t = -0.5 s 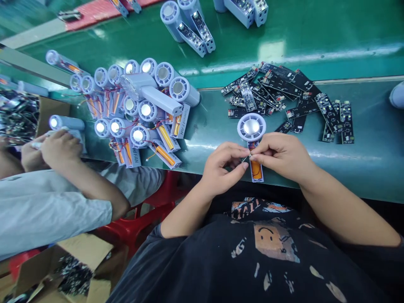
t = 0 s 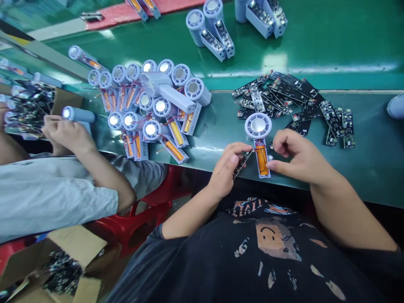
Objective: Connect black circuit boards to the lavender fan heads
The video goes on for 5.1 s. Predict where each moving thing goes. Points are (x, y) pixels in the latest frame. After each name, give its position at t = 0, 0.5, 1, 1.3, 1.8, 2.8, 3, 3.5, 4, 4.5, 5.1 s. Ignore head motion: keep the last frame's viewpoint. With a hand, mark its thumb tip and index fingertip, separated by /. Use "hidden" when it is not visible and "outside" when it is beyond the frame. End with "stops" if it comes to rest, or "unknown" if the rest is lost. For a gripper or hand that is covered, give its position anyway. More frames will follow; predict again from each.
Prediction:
lavender fan with open handle: (259, 141) (258, 149) (259, 156) (253, 154) (254, 152) (256, 152) (257, 152) (254, 153) (254, 154) (254, 151) (257, 156)
black circuit board: (242, 164) (267, 179) (255, 185) (258, 187) (267, 185) (276, 182) (275, 182) (277, 183) (270, 186) (270, 184) (280, 160)
left hand: (234, 157)/(253, 152) (257, 169)/(266, 150) (246, 160)/(254, 157) (247, 167)/(246, 157) (251, 156)/(255, 155) (258, 162)/(256, 155) (257, 160)/(255, 155) (253, 155)/(255, 154) (250, 157)/(254, 148) (251, 152)/(261, 126) (247, 159)/(256, 137)
right hand: (257, 168)/(270, 159) (256, 182)/(261, 182) (248, 182)/(254, 182) (250, 183)/(252, 179) (259, 175)/(260, 175) (265, 170)/(269, 173) (265, 171)/(268, 174) (265, 170)/(268, 174) (259, 174)/(263, 175) (257, 172)/(262, 173) (265, 167)/(266, 159)

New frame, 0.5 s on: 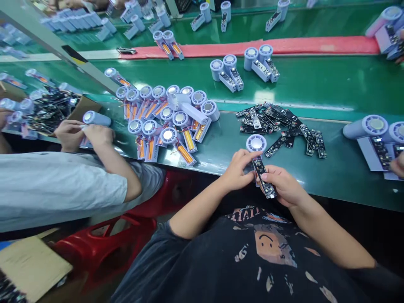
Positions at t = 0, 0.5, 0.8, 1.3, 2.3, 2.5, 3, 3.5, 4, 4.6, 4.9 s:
lavender fan with open handle: (257, 153) (258, 159) (253, 159) (252, 158) (255, 158) (255, 158) (252, 159) (252, 160) (252, 158) (255, 161) (251, 162)
black circuit board: (264, 177) (255, 181) (258, 182) (264, 181) (271, 179) (270, 179) (272, 179) (267, 183) (267, 181) (273, 163) (268, 169)
left hand: (256, 171)/(262, 156) (247, 164)/(253, 161) (247, 169)/(247, 161) (250, 161)/(253, 161) (256, 166)/(255, 160) (255, 165)/(253, 161) (252, 161)/(253, 160) (249, 162)/(253, 154) (250, 159)/(258, 138) (247, 163)/(255, 146) (248, 169)/(248, 150)
right hand: (257, 175)/(260, 179) (250, 177)/(254, 181) (252, 177)/(252, 177) (258, 172)/(258, 175) (263, 168)/(265, 173) (263, 169)/(265, 173) (263, 169)/(264, 174) (258, 172)/(261, 175) (257, 170)/(260, 174) (262, 169)/(263, 163) (261, 171)/(258, 163)

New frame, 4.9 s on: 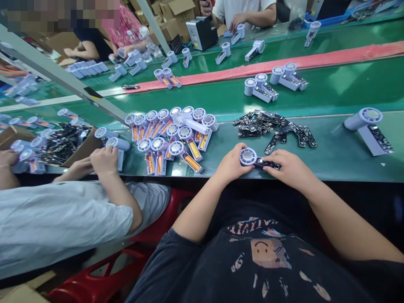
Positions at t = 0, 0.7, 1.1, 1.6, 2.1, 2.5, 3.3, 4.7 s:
lavender fan with open handle: (253, 160) (253, 159) (253, 159) (252, 159) (252, 160) (257, 162) (261, 165) (252, 159)
left hand: (251, 167)/(248, 150) (251, 168)/(250, 150) (251, 168)/(250, 150) (251, 167)/(251, 150) (253, 166)/(250, 149) (260, 168)/(261, 152) (264, 166)/(266, 162) (251, 168)/(252, 142)
right hand: (263, 167)/(259, 160) (264, 164)/(259, 159) (263, 165)/(259, 159) (264, 165)/(258, 160) (262, 165)/(257, 161) (268, 168)/(257, 161) (278, 167)/(277, 167) (260, 163)/(259, 160)

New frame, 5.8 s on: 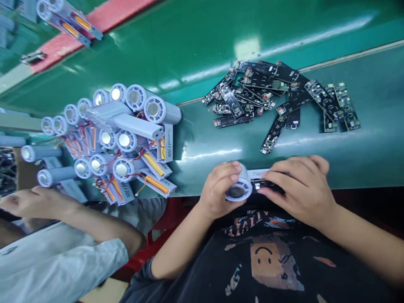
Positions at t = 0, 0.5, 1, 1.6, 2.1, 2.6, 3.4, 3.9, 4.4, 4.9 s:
lavender fan with open handle: (245, 183) (249, 188) (250, 182) (247, 173) (264, 168) (260, 163) (271, 169) (269, 179) (256, 180) (250, 181)
black circuit board: (265, 184) (268, 190) (266, 189) (267, 171) (273, 160) (275, 159) (279, 156) (291, 167) (282, 172) (274, 185)
left hand: (248, 194)/(241, 181) (235, 213)/(236, 208) (242, 201)/(244, 197) (245, 180)/(244, 160) (259, 168)/(264, 159) (259, 167)/(261, 156) (263, 171)/(265, 162) (264, 185)/(258, 151) (256, 188)/(246, 161) (256, 188)/(245, 161)
right hand: (261, 183)/(263, 178) (266, 185)/(268, 182) (268, 180)/(263, 185) (265, 178)/(261, 164) (272, 178)/(268, 163) (293, 187)/(265, 169) (277, 167)/(270, 159) (274, 169)/(268, 161) (271, 183)/(270, 175) (269, 189)/(262, 178)

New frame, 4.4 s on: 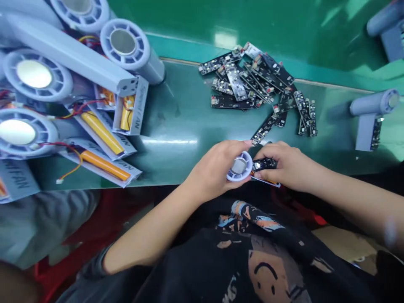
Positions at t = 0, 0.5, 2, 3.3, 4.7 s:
black circuit board: (265, 164) (264, 174) (261, 171) hidden hidden
left hand: (249, 175)/(256, 146) (248, 176)/(253, 147) (248, 169)/(251, 165) (241, 158)/(251, 141) (198, 173)/(212, 162)
right hand: (253, 173)/(254, 166) (259, 177)/(253, 167) (267, 176)/(264, 164) (290, 125)/(304, 106) (268, 140)/(257, 136)

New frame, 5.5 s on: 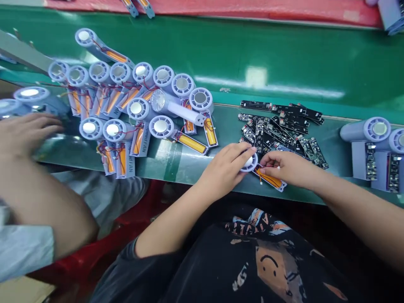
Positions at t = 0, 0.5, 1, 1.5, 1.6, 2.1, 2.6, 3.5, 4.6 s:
lavender fan with open handle: (257, 167) (263, 167) (248, 165) hidden hidden hidden (254, 168) stops
lavender fan with open handle: (175, 135) (175, 135) (173, 139) (163, 177) (158, 181) (161, 212) (247, 198) (257, 229) (251, 93)
left hand: (246, 167)/(257, 151) (248, 167)/(259, 150) (165, 141)/(175, 125) (148, 182)/(159, 175) (132, 189)/(143, 179) (161, 220)/(109, 139) (251, 217)/(242, 162) (259, 244)/(253, 189) (180, 184)/(159, 164)
right hand: (258, 170)/(260, 170) (265, 176)/(263, 173) (247, 181)/(244, 172) (191, 177)/(183, 163) (179, 185)/(172, 169) (176, 240)/(193, 217) (250, 205)/(235, 217) (263, 238)/(259, 239) (245, 114)/(246, 113)

